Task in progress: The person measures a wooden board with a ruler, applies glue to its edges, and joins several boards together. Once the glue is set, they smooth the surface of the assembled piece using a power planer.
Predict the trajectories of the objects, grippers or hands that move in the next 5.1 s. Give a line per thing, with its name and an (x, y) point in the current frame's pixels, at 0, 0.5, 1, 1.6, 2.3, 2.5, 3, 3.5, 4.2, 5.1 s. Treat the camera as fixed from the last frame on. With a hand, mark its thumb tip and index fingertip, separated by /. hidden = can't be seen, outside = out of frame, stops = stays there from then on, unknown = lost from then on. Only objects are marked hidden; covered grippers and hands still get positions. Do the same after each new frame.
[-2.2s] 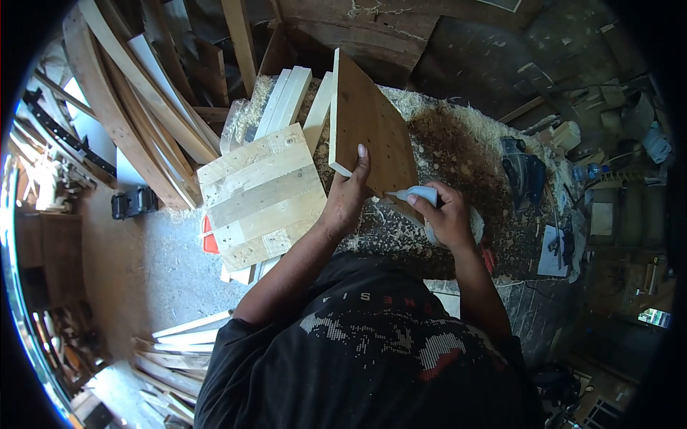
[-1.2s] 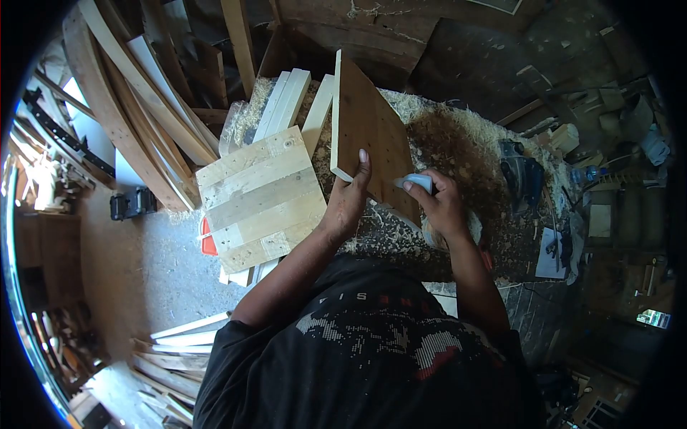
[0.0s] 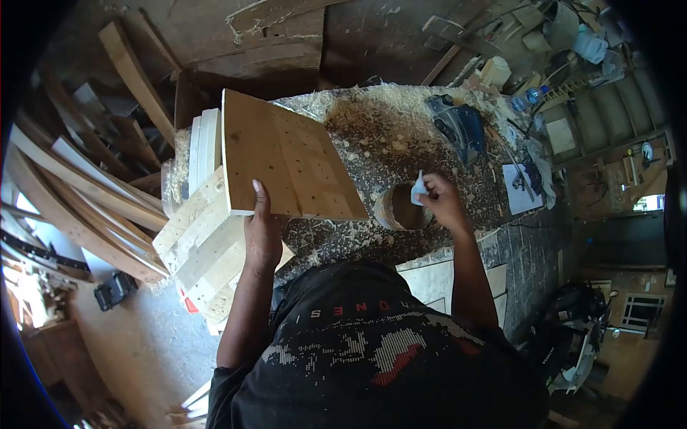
square wooden panel with dark nail holes: (284, 161) (297, 162) (311, 163) (327, 152) (365, 147) (369, 147) (361, 149) (372, 149) (399, 146) (392, 153)
round tub of sawdust: (403, 208) (403, 208) (410, 208) (508, 159) (524, 128) stops
red utility knife: (451, 218) (451, 218) (451, 218) (451, 218) (451, 218) (451, 218) (444, 203) (469, 206) hidden hidden
left hand: (256, 181)/(268, 177) (266, 187)/(275, 181) (279, 184)/(283, 180) (294, 177)/(283, 173) (370, 173)/(328, 168) (372, 159)/(337, 159) (360, 177)/(329, 162) (371, 166)/(339, 162) (406, 152)/(357, 157) (385, 167)/(358, 160)
right hand: (416, 195)/(420, 186) (395, 203)/(393, 200) (424, 216)/(435, 209) (534, 165)/(528, 166) (536, 133)/(531, 140) (528, 138)/(522, 139) (454, 216)/(452, 213) (476, 206)/(473, 204) (541, 124)/(541, 123) (545, 119)/(547, 116)

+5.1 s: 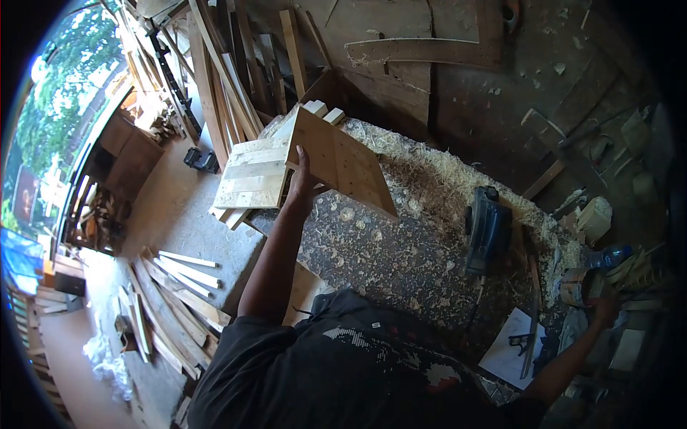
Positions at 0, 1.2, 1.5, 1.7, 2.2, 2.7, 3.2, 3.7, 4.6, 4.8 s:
square wooden panel with dark nail holes: (339, 162) (344, 166) (345, 166) (344, 166) (342, 166) (342, 166) (342, 166) (343, 172) (341, 208) (350, 219)
left hand: (299, 148)/(321, 156) (287, 167)/(322, 173) (284, 172)/(321, 175) (281, 175)/(318, 177) (275, 181)/(315, 178) (277, 182)/(311, 179) (276, 183)/(314, 178) (287, 181)/(318, 184) (309, 248)/(313, 245) (312, 254)/(318, 251)
right hand: (606, 289)/(613, 289) (489, 215)/(503, 201) (488, 215)/(502, 202) (488, 215)/(502, 202) (488, 216)/(501, 203) (488, 215)/(502, 201) (489, 215)/(503, 201) (489, 214)/(502, 200) (490, 215)/(509, 203) (489, 216)/(508, 205)

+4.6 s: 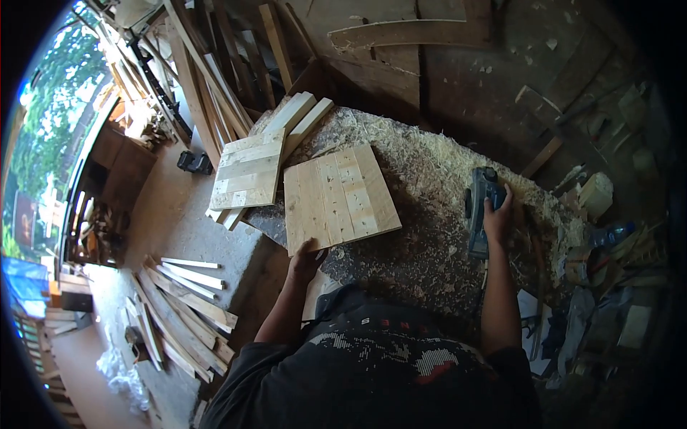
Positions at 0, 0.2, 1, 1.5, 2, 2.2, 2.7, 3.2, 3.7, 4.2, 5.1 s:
square wooden panel with dark nail holes: (337, 199) (347, 210) (339, 206) (322, 182) (327, 186) (338, 207) (334, 208) (334, 200) (338, 201) (338, 197) (337, 196)
blue electric planer: (482, 210) (483, 209) (476, 211) (475, 208) (477, 207) (476, 207) (476, 209) (436, 236) (390, 264) (373, 248) (360, 217)
left hand: (307, 243)/(312, 239) (311, 249)/(317, 246) (281, 240)/(294, 244) (259, 194)/(273, 200) (262, 204)/(272, 210) (282, 238)/(292, 247) (300, 255)/(292, 228) (303, 249)/(303, 223) (320, 184)/(318, 170) stops
right hand: (490, 197)/(508, 183) (489, 198)/(508, 186) (494, 187)/(496, 197) (493, 187)/(496, 199) (495, 187)/(497, 199) (494, 187)/(493, 201) (493, 186)/(487, 194) (458, 221)/(451, 226) (416, 255)/(403, 267) (381, 256)/(374, 269) (373, 214)/(365, 231)

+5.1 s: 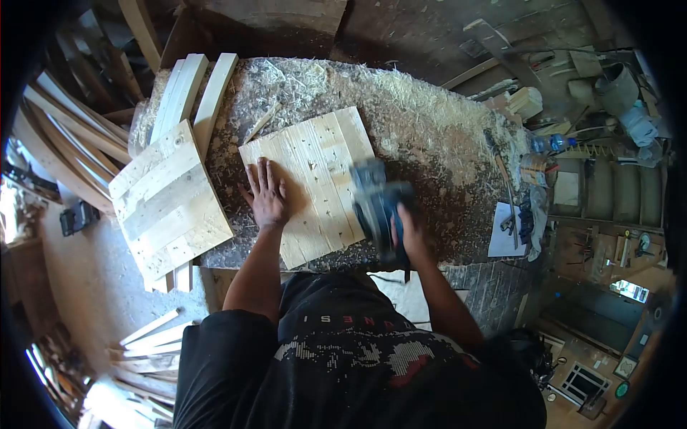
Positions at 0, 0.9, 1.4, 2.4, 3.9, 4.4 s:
blue electric planer: (381, 211) (351, 151) (377, 220) (380, 224) (311, 134) (395, 247)
right hand: (402, 205)/(394, 224) (361, 119)/(359, 144) (399, 222)/(391, 241) (401, 232)/(395, 249) (292, 114)/(313, 135) (397, 257)/(404, 262)

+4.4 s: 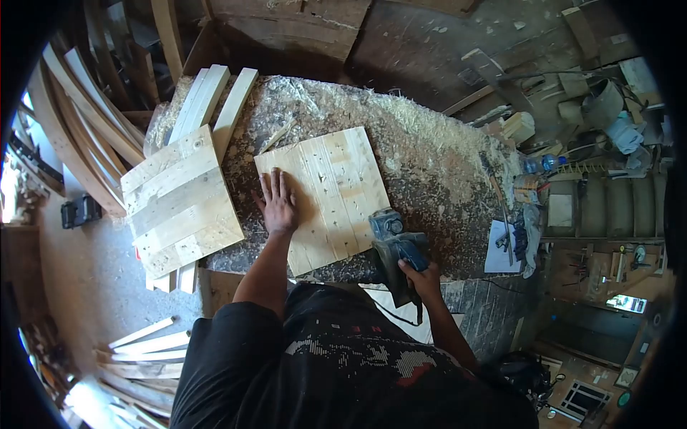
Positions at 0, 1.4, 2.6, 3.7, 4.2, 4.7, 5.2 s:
blue electric planer: (398, 253) (400, 228) (391, 196) (394, 206) (377, 144) (470, 263) (481, 250)
right hand: (401, 262)/(406, 268) (407, 250)/(411, 251) (398, 212)/(403, 219) (401, 221)/(406, 227) (379, 144)/(383, 152) (471, 257)/(472, 260) (477, 241)/(483, 248)

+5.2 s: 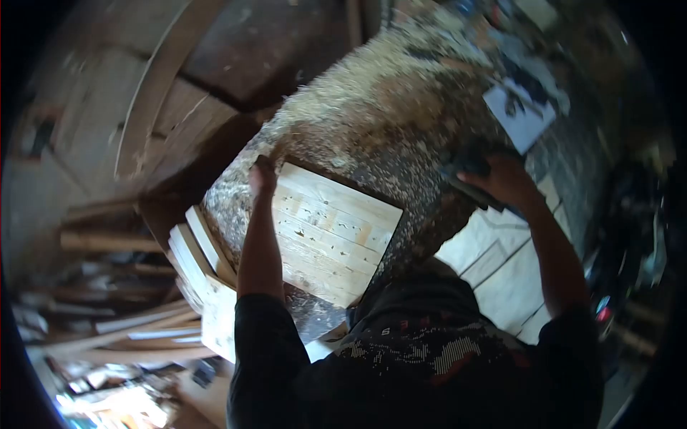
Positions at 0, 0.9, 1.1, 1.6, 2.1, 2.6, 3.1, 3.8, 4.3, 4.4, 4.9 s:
square wooden panel with dark nail holes: (327, 233) (309, 237) (323, 236) (314, 213) (317, 216) (309, 208) stops
blue electric planer: (478, 177) (472, 125) (482, 122) (478, 165) (480, 190) (480, 213) (400, 285) (293, 266) (291, 277) (326, 282) (297, 278)
left hand: (269, 164)/(270, 164) (341, 300)/(311, 290) (368, 298)/(328, 290) (367, 268)/(334, 269) (366, 273)/(335, 273) (366, 258)/(333, 261) (292, 331)/(271, 335) (350, 372)/(346, 372) (356, 372)/(362, 370) (356, 367)/(363, 367) (340, 364)/(348, 362)
right hand: (463, 177)/(480, 167) (439, 182)/(448, 160) (440, 179)/(453, 160) (472, 176)/(462, 135) (484, 200)/(478, 172) (477, 211)/(485, 205) (411, 288)/(421, 281) (293, 271)/(308, 257) (289, 280)/(306, 271) (334, 289)/(349, 279) (300, 285)/(316, 274)

